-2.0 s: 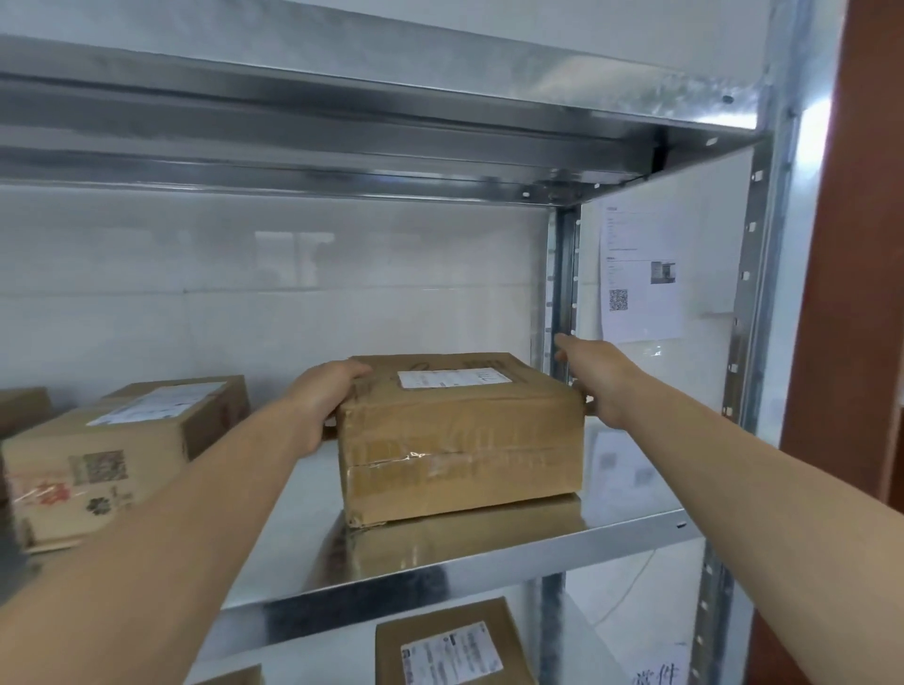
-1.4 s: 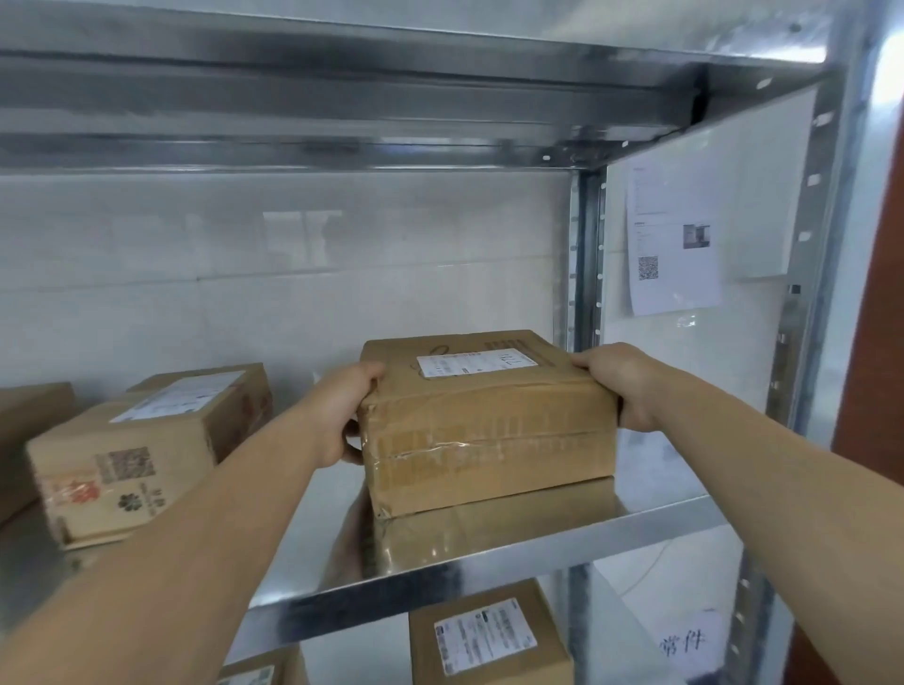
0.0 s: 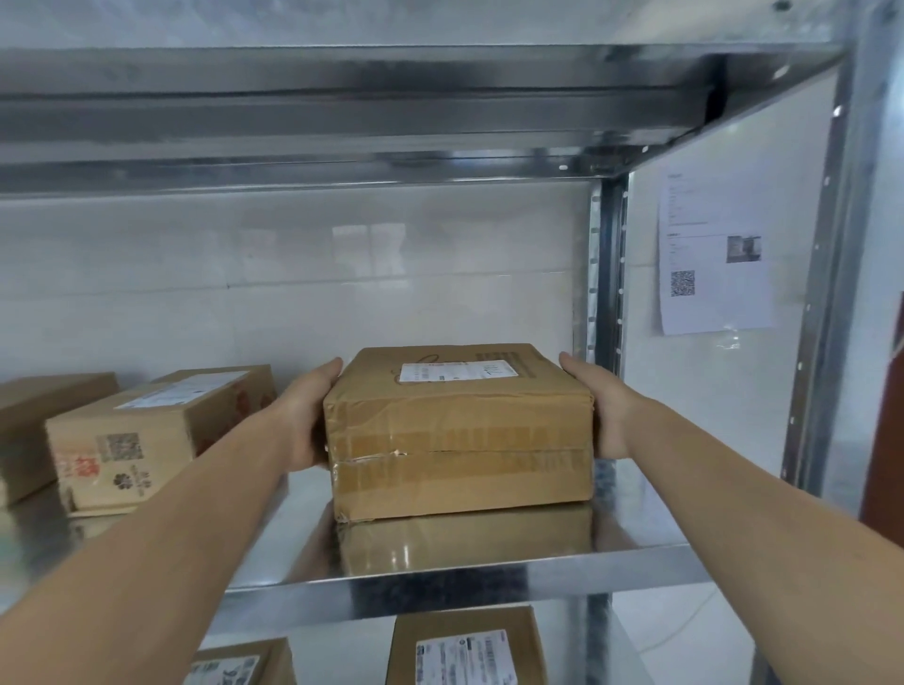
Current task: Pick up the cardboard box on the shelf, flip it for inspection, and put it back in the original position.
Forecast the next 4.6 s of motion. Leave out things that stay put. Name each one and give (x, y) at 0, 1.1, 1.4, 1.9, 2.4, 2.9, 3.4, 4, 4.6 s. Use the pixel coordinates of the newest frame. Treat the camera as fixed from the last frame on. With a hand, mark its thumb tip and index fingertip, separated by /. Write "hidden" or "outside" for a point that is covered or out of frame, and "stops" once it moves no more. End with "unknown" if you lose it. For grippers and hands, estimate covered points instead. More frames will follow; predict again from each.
brown cardboard box with white label marked 7786: (459, 431) (451, 354) (455, 357) (454, 365) (453, 370) (453, 368) (450, 372) (444, 332) (450, 325)
left hand: (341, 361)/(372, 394) (324, 342)/(356, 337) (325, 322)/(355, 331) (326, 315)/(357, 323) (330, 312)/(370, 318) (331, 309)/(370, 314) (319, 330)/(352, 335) (313, 302)/(343, 297) (323, 309)/(358, 315)
right hand: (555, 357)/(534, 390) (556, 320)/(536, 308) (570, 298)/(552, 310) (559, 296)/(528, 310) (548, 314)/(520, 319) (548, 312)/(521, 318) (555, 326)/(543, 342) (557, 310)/(543, 320) (565, 285)/(540, 291)

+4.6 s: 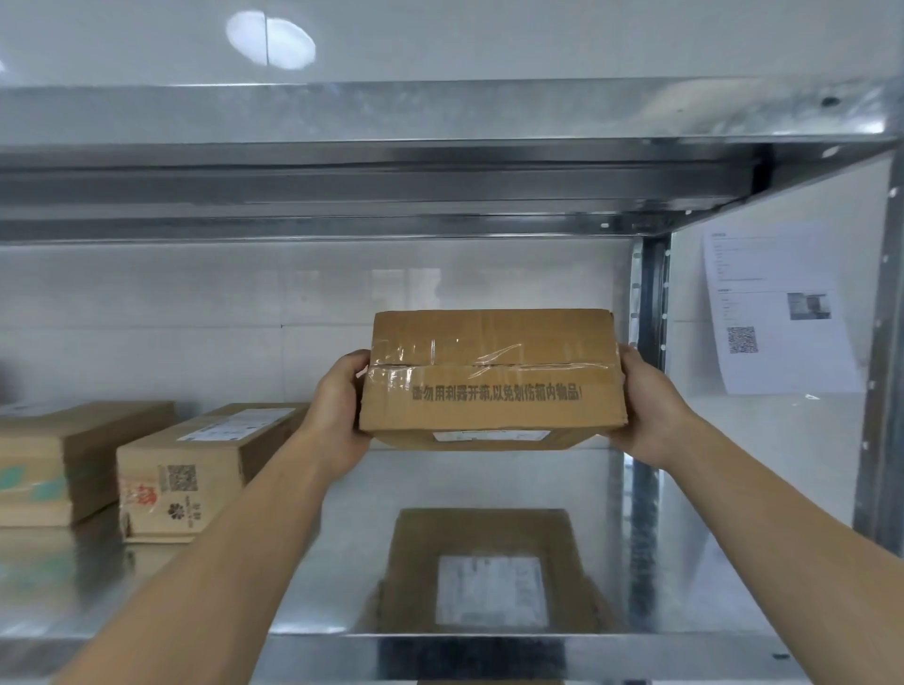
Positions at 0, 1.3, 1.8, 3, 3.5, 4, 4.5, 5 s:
brown cardboard box with white label marked 7786: (493, 379) (489, 389) (507, 407) (500, 423) (508, 427) (516, 431) (498, 429) (488, 403)
left hand: (372, 357)/(405, 364) (369, 364)/(403, 374) (356, 384)/(375, 388) (391, 390)/(426, 408) unknown
right hand: (608, 345)/(582, 349) (612, 317)/(559, 345) (616, 337)/(590, 328) (597, 371)/(574, 418) unknown

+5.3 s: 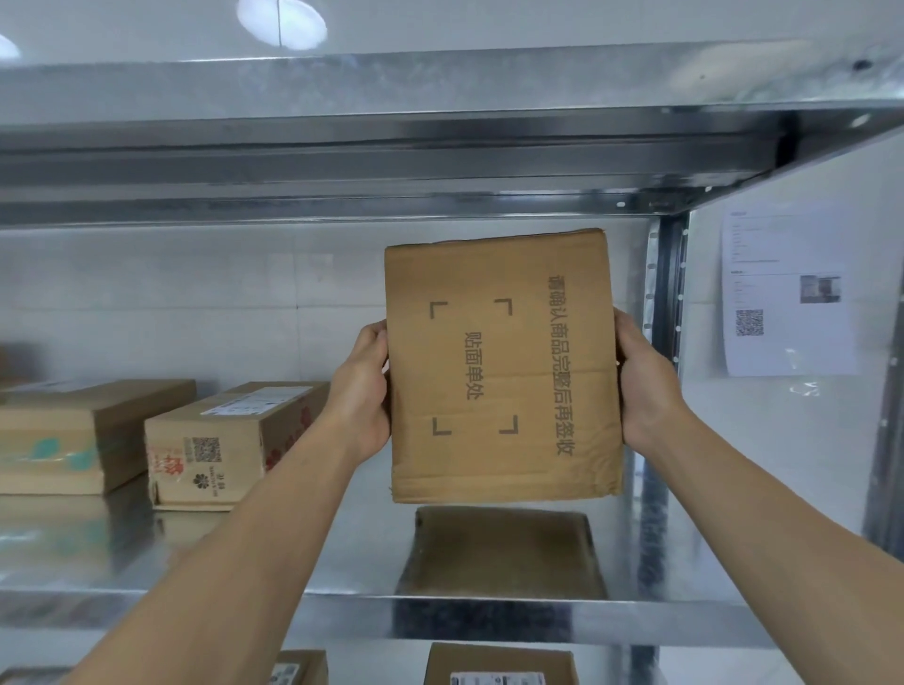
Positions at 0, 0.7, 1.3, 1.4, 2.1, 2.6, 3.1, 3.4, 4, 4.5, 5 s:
brown cardboard box with white label marked 7786: (504, 369) (504, 366) (498, 356) (498, 357) (507, 400) (506, 404) (509, 417) (514, 461) (517, 465) stops
left hand: (396, 328)/(414, 326) (396, 340)/(410, 315) (398, 339)/(416, 333) (395, 340)/(419, 334) (386, 315)/(430, 347) (393, 318)/(433, 357) (412, 360)/(418, 377) (421, 408)/(424, 413) (440, 402)/(436, 418) (443, 417)/(438, 420) (442, 411)/(437, 419)
right hand: (607, 306)/(582, 304) (586, 317)/(565, 326) (607, 296)/(576, 315) (620, 291)/(575, 314) (611, 309)/(563, 337) (607, 316)/(566, 350) (585, 338)/(568, 363) (574, 398)/(564, 413) (562, 401)/(559, 417) (557, 415)/(557, 426) (557, 411)/(555, 423)

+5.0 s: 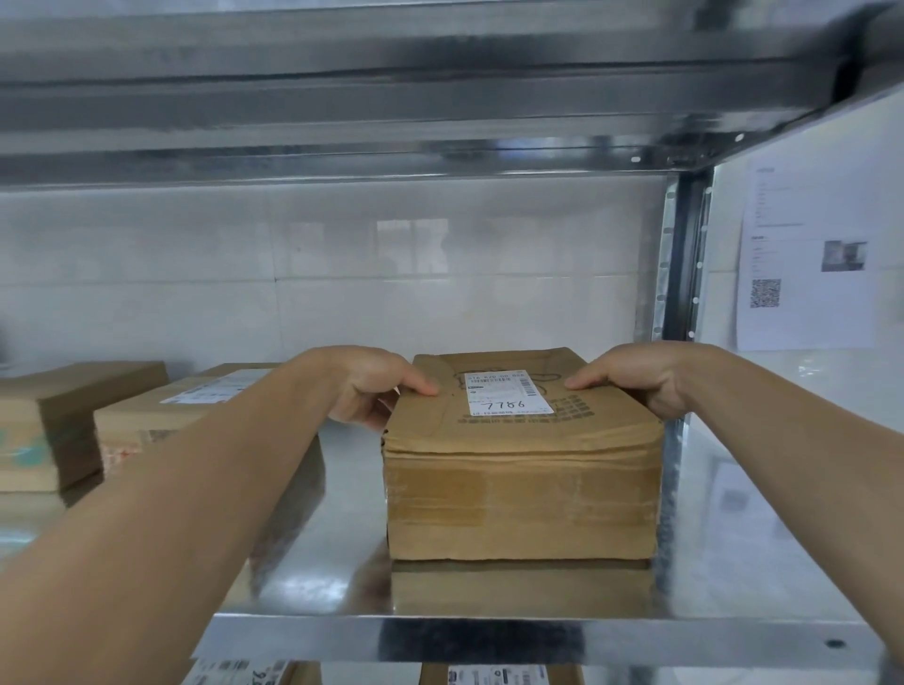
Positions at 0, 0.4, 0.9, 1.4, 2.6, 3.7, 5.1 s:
brown cardboard box with white label marked 7786: (521, 458) (511, 396) (500, 369) (509, 385) (514, 394) (495, 328) (516, 455)
left hand: (435, 396)/(429, 404) (425, 352)/(430, 361) (406, 294)/(419, 324) (376, 236)/(408, 322) (421, 291)/(424, 318) (409, 240)/(410, 275) (434, 400)/(433, 413)
right hand: (564, 394)/(562, 407) (563, 344)/(556, 351) (618, 238)/(578, 284) (654, 216)/(595, 292) (580, 282)/(594, 315) (575, 218)/(578, 262) (568, 406)/(584, 421)

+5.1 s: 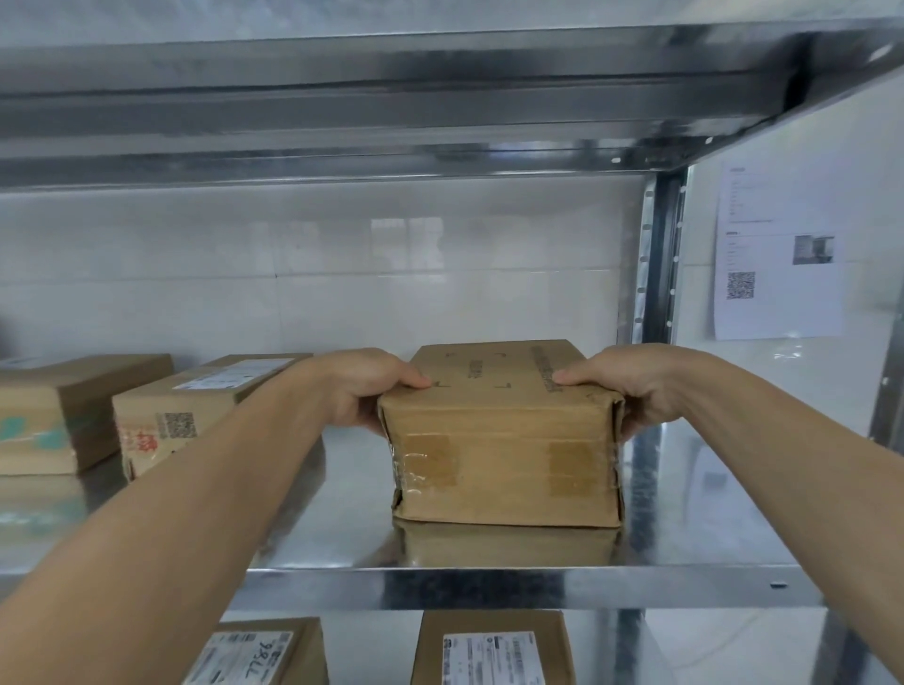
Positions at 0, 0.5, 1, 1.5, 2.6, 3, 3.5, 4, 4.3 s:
brown cardboard box with white label marked 7786: (503, 434) (508, 433) (512, 402) (495, 405) (515, 423) (520, 395) (503, 326) (498, 337) (509, 370)
left hand: (427, 384)/(427, 397) (423, 358)/(415, 392) (410, 349)/(418, 375) (438, 293)/(448, 312) (468, 307)/(477, 317) (469, 279)/(481, 298) (464, 244)/(469, 263) (414, 190)/(459, 273) (419, 198)/(458, 300)
right hand: (550, 387)/(566, 402) (554, 383)/(565, 400) (579, 374)/(568, 394) (550, 413)/(540, 397) (533, 305)/(533, 319) (533, 277)/(530, 297) (535, 246)/(524, 252) (574, 197)/(542, 243) (581, 209)/(531, 266)

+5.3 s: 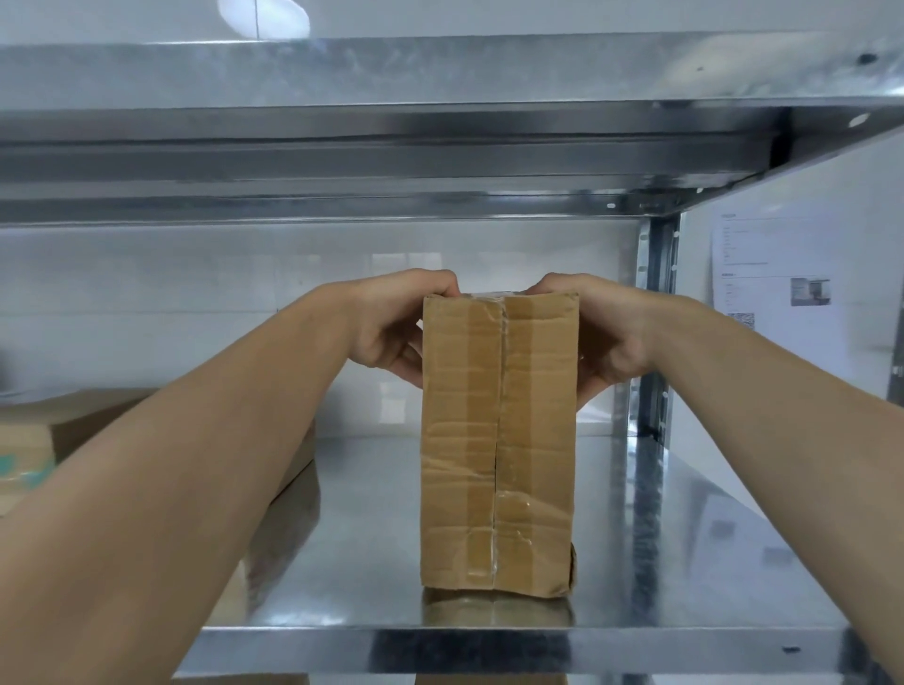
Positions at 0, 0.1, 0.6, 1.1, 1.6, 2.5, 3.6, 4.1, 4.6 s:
brown cardboard box with white label marked 7786: (499, 443) (499, 443) (503, 394) (509, 357) (507, 451) (506, 460) (534, 452) (536, 474) (540, 476)
left hand: (454, 313)/(458, 333) (450, 315)/(452, 329) (463, 283)/(465, 307) (415, 247)/(441, 323) (460, 308)/(467, 365) (456, 354)/(463, 386) (410, 375)/(427, 430) (442, 376)/(461, 424) (411, 358)/(410, 387)
right hand: (521, 323)/(520, 347) (521, 325)/(514, 341) (529, 283)/(521, 319) (583, 262)/(539, 308) (544, 306)/(532, 359) (523, 341)/(520, 365) (622, 416)/(625, 420) (614, 394)/(585, 434) (580, 314)/(569, 316)

